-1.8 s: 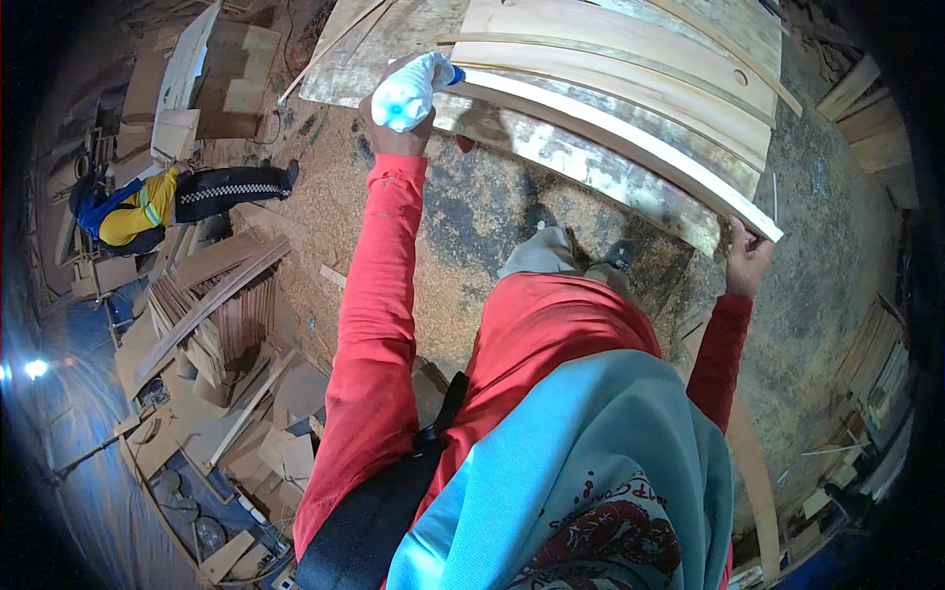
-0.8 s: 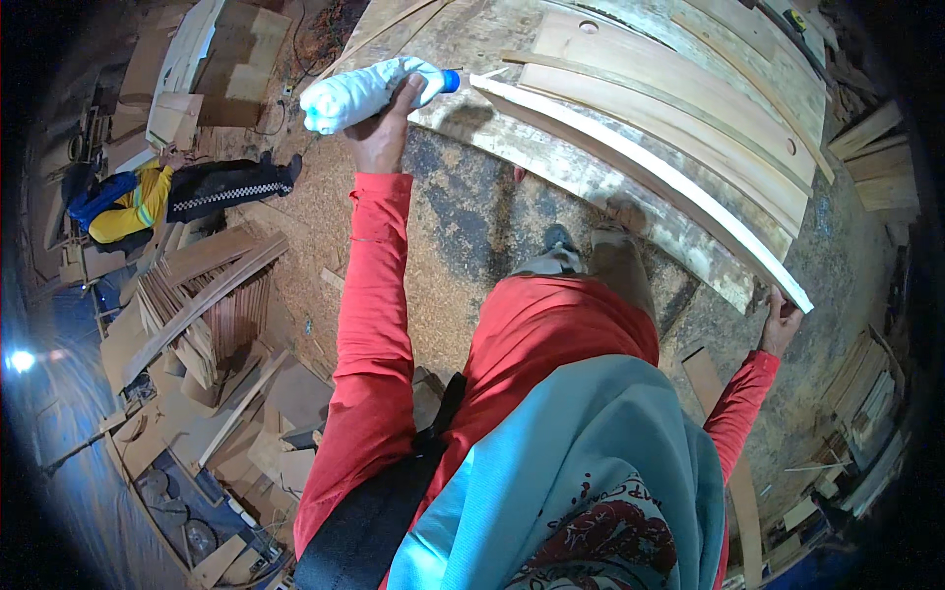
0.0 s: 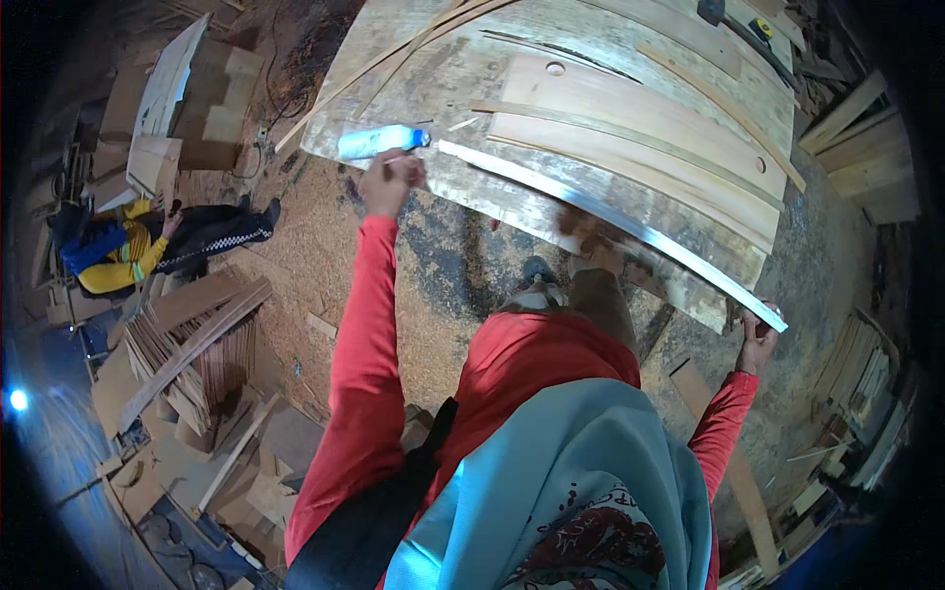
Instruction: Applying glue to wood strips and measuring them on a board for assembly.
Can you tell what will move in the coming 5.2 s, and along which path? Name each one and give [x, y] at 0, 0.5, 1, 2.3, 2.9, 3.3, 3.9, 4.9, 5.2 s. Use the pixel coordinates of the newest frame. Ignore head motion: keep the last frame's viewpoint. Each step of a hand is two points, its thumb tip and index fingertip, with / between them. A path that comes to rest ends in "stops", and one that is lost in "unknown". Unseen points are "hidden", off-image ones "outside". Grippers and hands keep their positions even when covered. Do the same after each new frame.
plain wide wooden board: [620, 221] [605, 238] [597, 245] [605, 245] [588, 244] [594, 241] [594, 237] [608, 222] [613, 235]
thin pale wood strip: [642, 137] [642, 137] [642, 137] [642, 137] [642, 137] [642, 137] [642, 137] [729, 147] [726, 130]
left hand: [408, 158]/[402, 152] [458, 178]/[455, 155] [452, 198]/[442, 192] [475, 207]/[459, 201] [459, 202]/[449, 195] [464, 199]/[453, 194] [459, 165]/[438, 134] [646, 135]/[656, 124] [679, 116]/[701, 109]
right hand: [747, 313]/[760, 304] [747, 315]/[764, 305] [736, 294]/[748, 290] [738, 287]/[748, 287] [728, 278]/[740, 283] [729, 278]/[740, 276] [743, 252]/[762, 246] [737, 266]/[748, 261] [667, 285]/[687, 263]

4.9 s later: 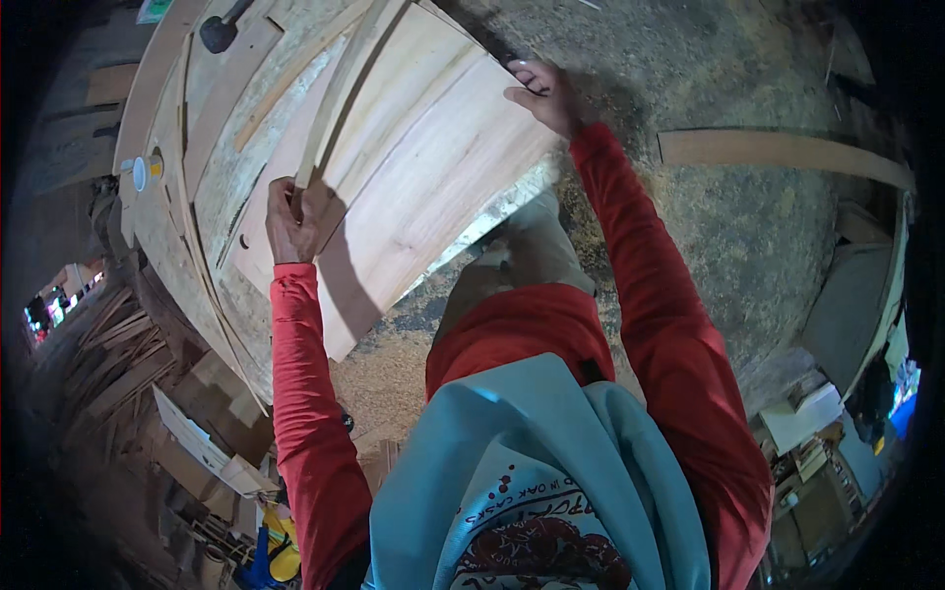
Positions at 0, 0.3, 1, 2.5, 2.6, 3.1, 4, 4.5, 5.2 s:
thin pale wood strip: [349, 71] [342, 61] [348, 66] [392, 192] [405, 213] [432, 243] [420, 246] [433, 260] [430, 256]
left hand: [304, 195]/[295, 181] [307, 127]/[303, 97] [319, 113]/[314, 91] [360, 260]/[353, 248] [365, 277]/[357, 266] [390, 292]/[377, 276] [387, 286]/[373, 274] [390, 307]/[369, 289] [290, 375]/[271, 361]
right hand: [505, 96]/[513, 69] [450, 242]/[431, 212] [427, 254]/[418, 237] [522, 65]/[513, 62] [546, 91]/[535, 84] [560, 87]/[548, 87] [576, 81]/[568, 78] [503, 189]/[494, 181] [488, 161]/[497, 167]

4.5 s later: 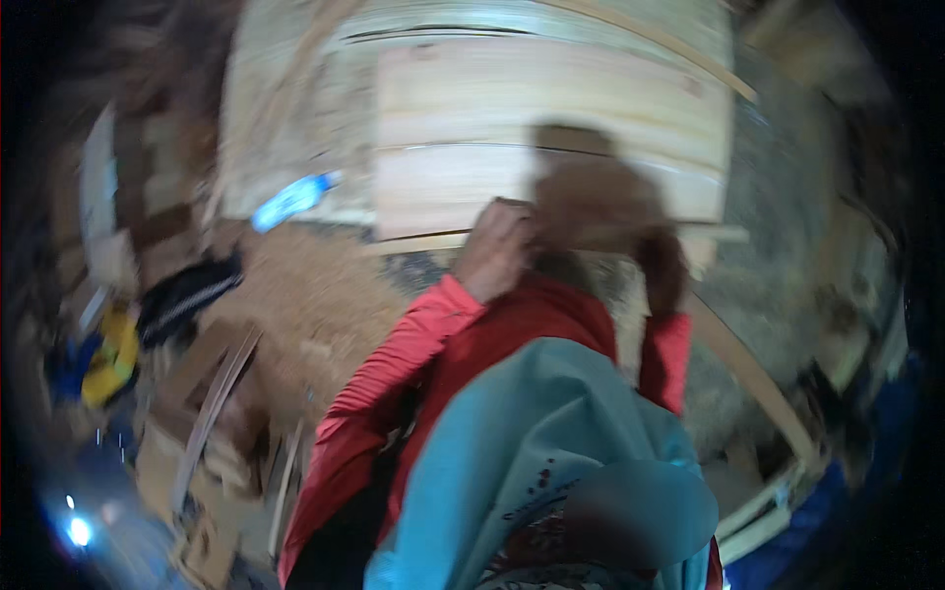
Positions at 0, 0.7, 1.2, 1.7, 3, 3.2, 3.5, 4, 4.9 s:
plain wide wooden board: [546, 196] [546, 196] [546, 196] [548, 199] [540, 203] [535, 201] [534, 190] [560, 189] [588, 200]
thin pale wood strip: [554, 236] [534, 227] [538, 179] [552, 193] stops
wider tan wood slat: [650, 32] [650, 32] [650, 32] [650, 32] [681, 40] [744, 97] [766, 161] [707, 159] [701, 164]
left hand: [517, 243]/[529, 217] [301, 205]/[299, 175] [365, 199]/[365, 179] [381, 209]/[371, 182] [378, 213]/[364, 192] [371, 212]/[357, 192] [378, 210]/[360, 194] [534, 256]/[519, 247] [582, 225]/[584, 210]
right hand: [652, 246]/[646, 234] [654, 219]/[650, 226] [659, 213]/[656, 224] [718, 211]/[735, 202] [680, 38]/[679, 30] [738, 87]/[730, 82] [763, 144]/[755, 136] [698, 138]/[696, 139] [697, 145]/[694, 149]

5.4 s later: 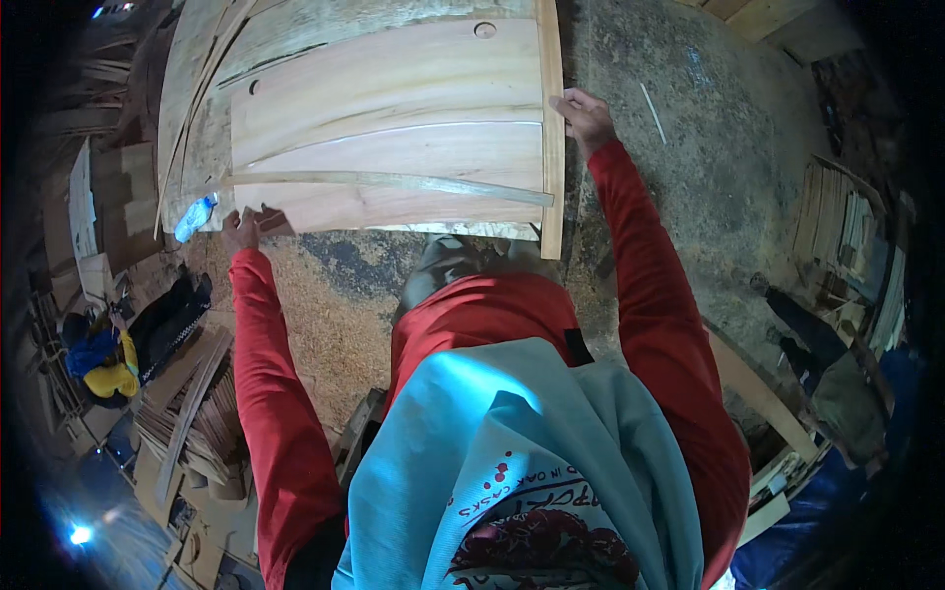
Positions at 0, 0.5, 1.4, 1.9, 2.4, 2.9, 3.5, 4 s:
plain wide wooden board: [381, 177] [407, 181] [399, 174] [408, 169] [402, 182] stops
wider tan wood slat: [552, 118] [579, 138] [561, 131] [591, 124] [571, 108] [570, 120] [557, 130] [556, 126]
left hand: [247, 209]/[235, 210] [260, 200]/[246, 199] [262, 216]/[250, 212] [282, 198]/[270, 195] [245, 183]/[228, 173] [296, 197]/[279, 132] [430, 162]/[441, 80] [430, 171]/[439, 82]
right hand: [557, 98]/[555, 101] [579, 113]/[583, 118] [558, 100]/[564, 111] [595, 108]/[591, 113] [575, 109]/[569, 107] [570, 101]/[570, 106] [555, 100]/[561, 113] [554, 99]/[558, 110]

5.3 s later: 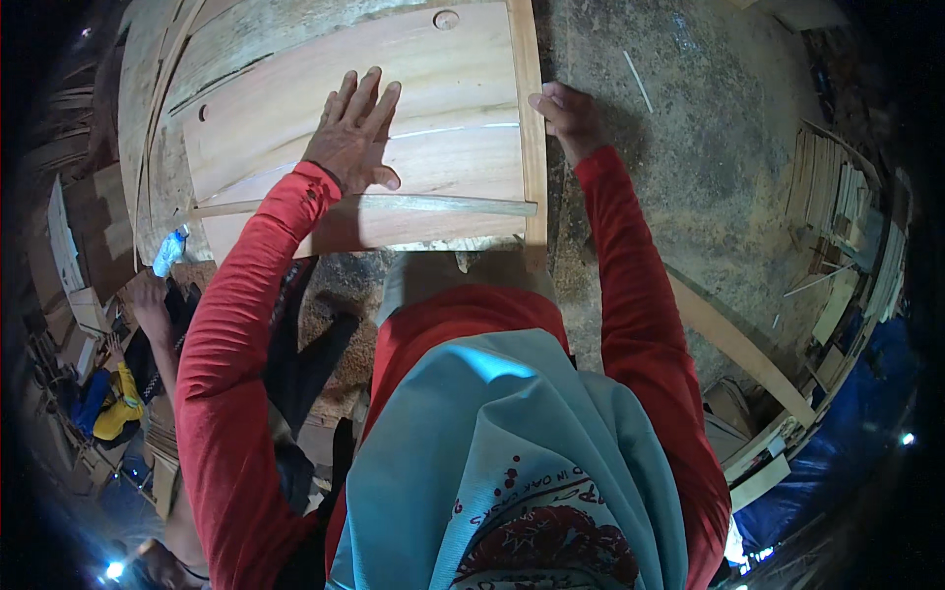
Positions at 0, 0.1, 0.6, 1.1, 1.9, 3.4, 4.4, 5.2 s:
wider tan wood slat: [530, 118] [529, 120] [532, 124] [529, 112] [543, 90] [529, 117] [526, 116] outside
right hand: [532, 97]/[537, 104] [529, 101]/[536, 108] [527, 96]/[537, 106] [528, 89]/[536, 99] [544, 77]/[548, 86] [527, 104]/[534, 112] [525, 100]/[530, 109] outside

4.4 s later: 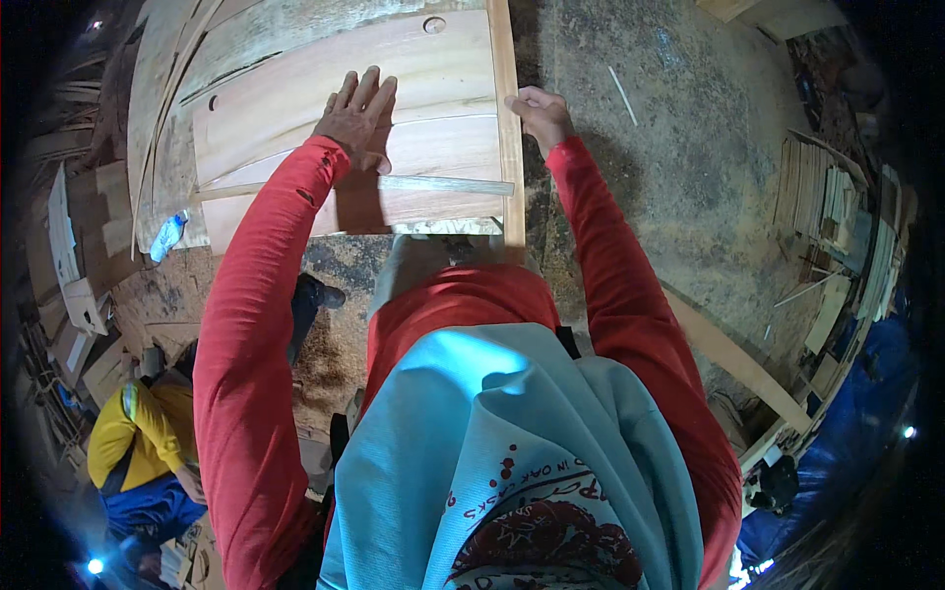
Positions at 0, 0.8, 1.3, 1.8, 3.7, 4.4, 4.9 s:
white glue bottle with blue cap: [167, 236] [167, 236] [167, 236] [167, 236] [168, 234] [182, 233] [156, 220]
thin pale wood strip: [351, 181] [351, 181] [351, 181] [351, 181] [313, 171] [336, 191] [333, 200]
wider tan wood slat: [508, 115] outside outside outside outside outside hidden
left hand: [375, 162]/[392, 77] [378, 170]/[392, 80] [379, 168]/[389, 82] [379, 169]/[389, 80] [185, 242]/[162, 230] [180, 256]/[170, 233] [157, 240]/[153, 219]
right hand: [506, 99]/[512, 108] outside outside unknown

